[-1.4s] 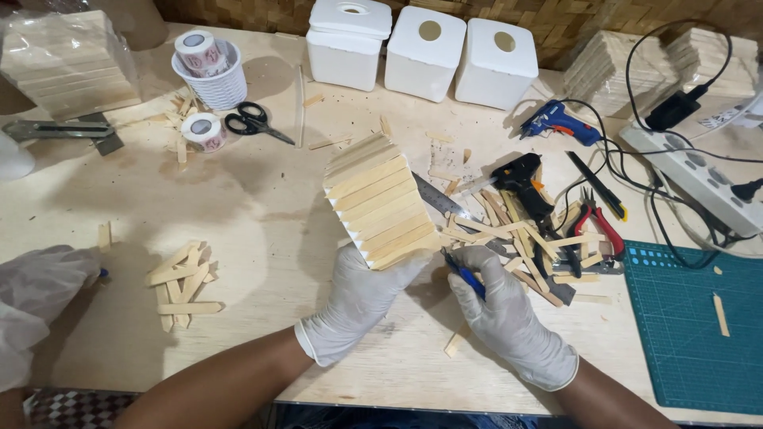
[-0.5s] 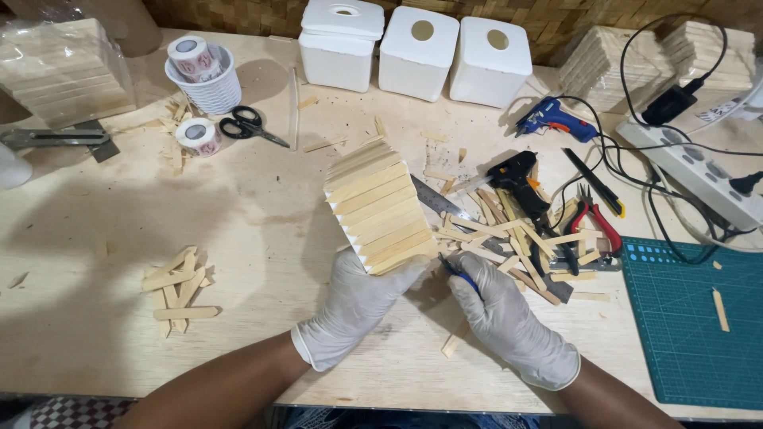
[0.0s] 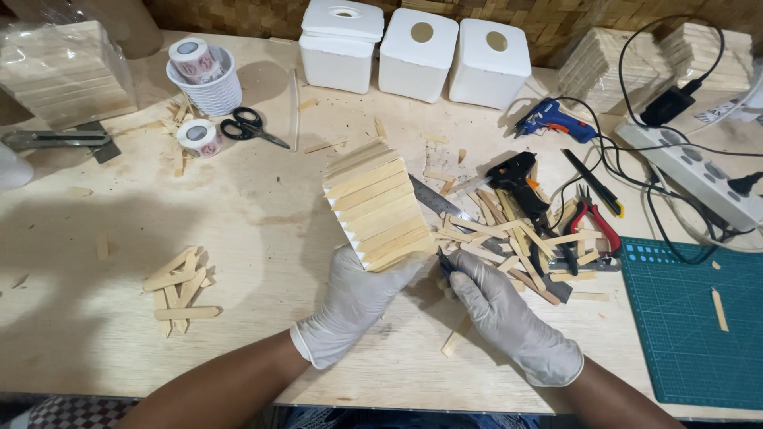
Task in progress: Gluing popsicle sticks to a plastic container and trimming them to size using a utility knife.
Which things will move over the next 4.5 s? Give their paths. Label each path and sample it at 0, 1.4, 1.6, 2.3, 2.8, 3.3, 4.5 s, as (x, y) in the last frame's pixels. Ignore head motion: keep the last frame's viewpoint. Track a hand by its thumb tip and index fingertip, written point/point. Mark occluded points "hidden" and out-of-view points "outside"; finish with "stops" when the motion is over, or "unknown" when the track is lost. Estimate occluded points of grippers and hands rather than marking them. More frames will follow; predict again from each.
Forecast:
right hand: (455, 277)/(442, 278) (453, 278)/(447, 261) (453, 278)/(451, 268) (448, 278)/(450, 255) (447, 281)/(444, 263) (453, 281)/(451, 249) (452, 282)/(447, 267)

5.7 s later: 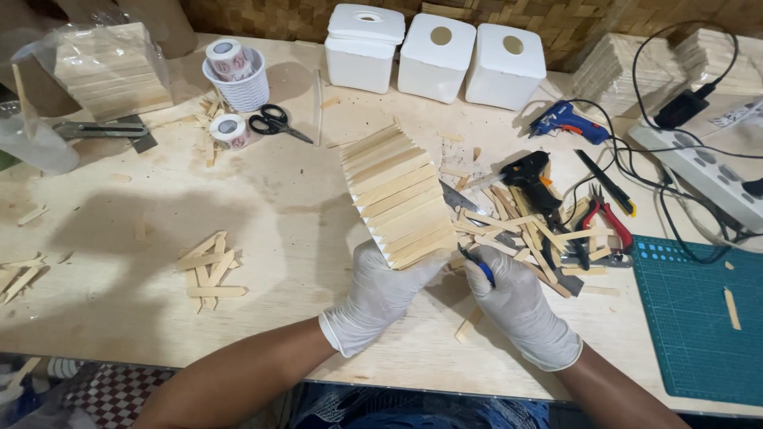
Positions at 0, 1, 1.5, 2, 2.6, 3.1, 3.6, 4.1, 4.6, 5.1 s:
white plastic container covered with popsicle sticks: (397, 198) (383, 189) (377, 182) (375, 186) (375, 185) (379, 188) (386, 192) stops
blue-handled flush cutters: (478, 265) (496, 239) (491, 228) (472, 251) (461, 239) (461, 241) stops
left hand: (449, 258)/(421, 213) (434, 241)/(401, 197) (429, 228)/(397, 195) (421, 225)/(407, 202) (428, 226)/(412, 207) (429, 229)/(416, 207) (430, 236)/(422, 213) stops
right hand: (467, 261)/(473, 259) (471, 248)/(470, 240) (488, 218)/(462, 228) (483, 262)/(458, 247) (479, 257)/(461, 272) (471, 255)/(457, 241) (475, 258)/(455, 250) (472, 259)/(460, 245) (468, 258)/(461, 257) (468, 258)/(461, 255)

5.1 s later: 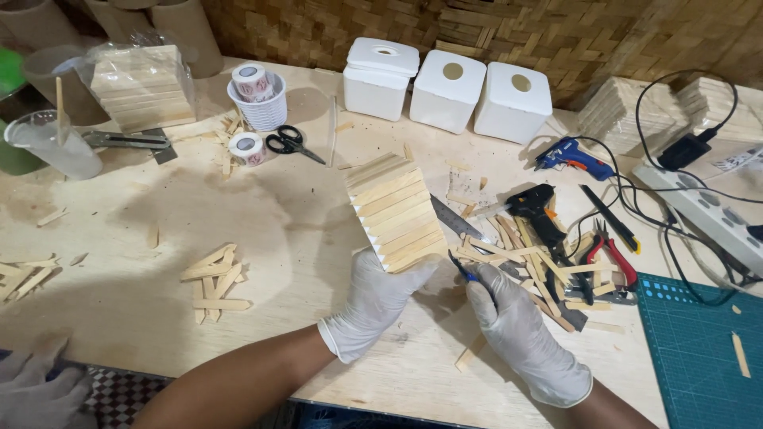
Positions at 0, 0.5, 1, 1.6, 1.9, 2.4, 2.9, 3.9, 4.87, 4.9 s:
blue-handled flush cutters: (465, 272) (470, 276) (469, 275) (469, 277) (473, 279) (472, 277) (501, 260) (483, 266) (471, 268) (471, 269)
right hand: (471, 284)/(463, 281) (470, 284)/(469, 278) (467, 281)/(465, 279) (456, 278)/(465, 290) (458, 279)/(468, 287) (454, 276)/(463, 276) (474, 270)/(470, 259) (488, 271)/(479, 268) (479, 283)/(472, 262) (479, 283)/(472, 260)

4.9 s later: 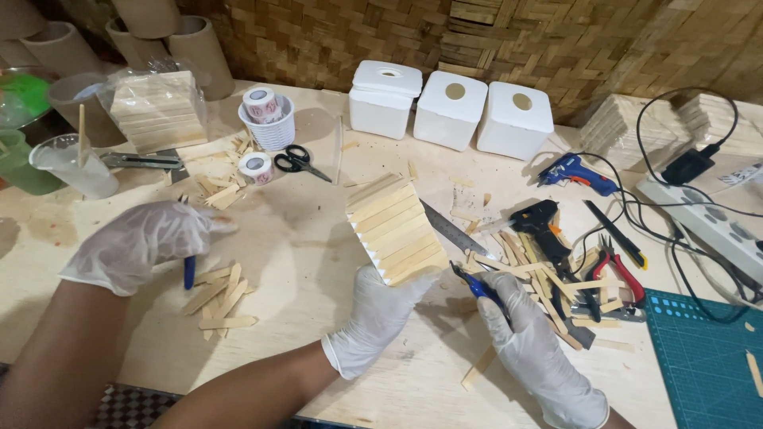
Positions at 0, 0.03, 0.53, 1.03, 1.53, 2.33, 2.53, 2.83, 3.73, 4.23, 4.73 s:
white plastic container covered with popsicle sticks: (395, 230) (396, 230) (396, 229) (399, 231) (400, 232) (401, 231) (401, 232) (401, 233) (406, 229) (432, 239) (435, 235)
blue-handled flush cutters: (476, 285) (476, 285) (476, 285) (476, 289) (474, 291) (474, 290) (474, 292) (475, 296) (482, 274) (482, 280) (520, 254)
left hand: (438, 272)/(428, 250) (438, 272)/(429, 250) (441, 274)/(433, 251) (445, 278)/(439, 257) (445, 278)/(439, 257) (445, 279)/(439, 260) (444, 281)/(438, 260) (446, 283)/(438, 259) (456, 283)/(430, 241) (460, 289)/(460, 255) (442, 280)/(455, 254)
right hand: (483, 300)/(476, 278) (484, 299)/(476, 276) (476, 300)/(479, 267) (477, 302)/(478, 277) (469, 304)/(473, 278) (471, 304)/(480, 277) (471, 304)/(478, 286) (470, 304)/(477, 293) (479, 284)/(470, 280) (490, 282)/(477, 273) (524, 265)/(510, 253)

